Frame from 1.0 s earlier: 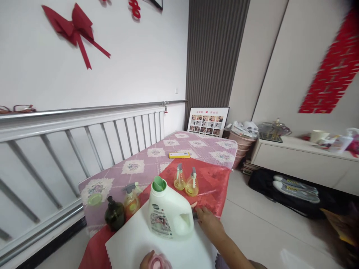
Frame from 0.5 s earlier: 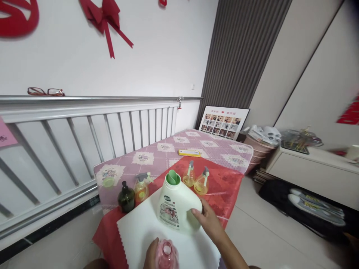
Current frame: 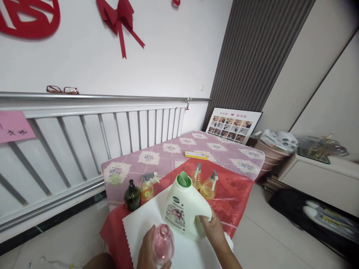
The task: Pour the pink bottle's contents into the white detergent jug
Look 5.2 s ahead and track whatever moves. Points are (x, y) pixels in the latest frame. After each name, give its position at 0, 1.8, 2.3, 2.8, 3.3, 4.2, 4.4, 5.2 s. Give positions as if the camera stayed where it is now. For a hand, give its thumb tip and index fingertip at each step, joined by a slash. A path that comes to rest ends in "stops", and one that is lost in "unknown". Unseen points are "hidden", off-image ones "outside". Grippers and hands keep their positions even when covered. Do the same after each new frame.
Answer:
clear pink bottle: (163, 245) (147, 201) (155, 177) (158, 173) (160, 172) (163, 169) stops
white detergent jug: (187, 210) (183, 209) (181, 205) stops
left hand: (163, 256)/(153, 228) (148, 208)/(137, 186) (151, 182)/(153, 163) (149, 177)/(158, 161) (149, 175)/(159, 160) (148, 170)/(165, 159) stops

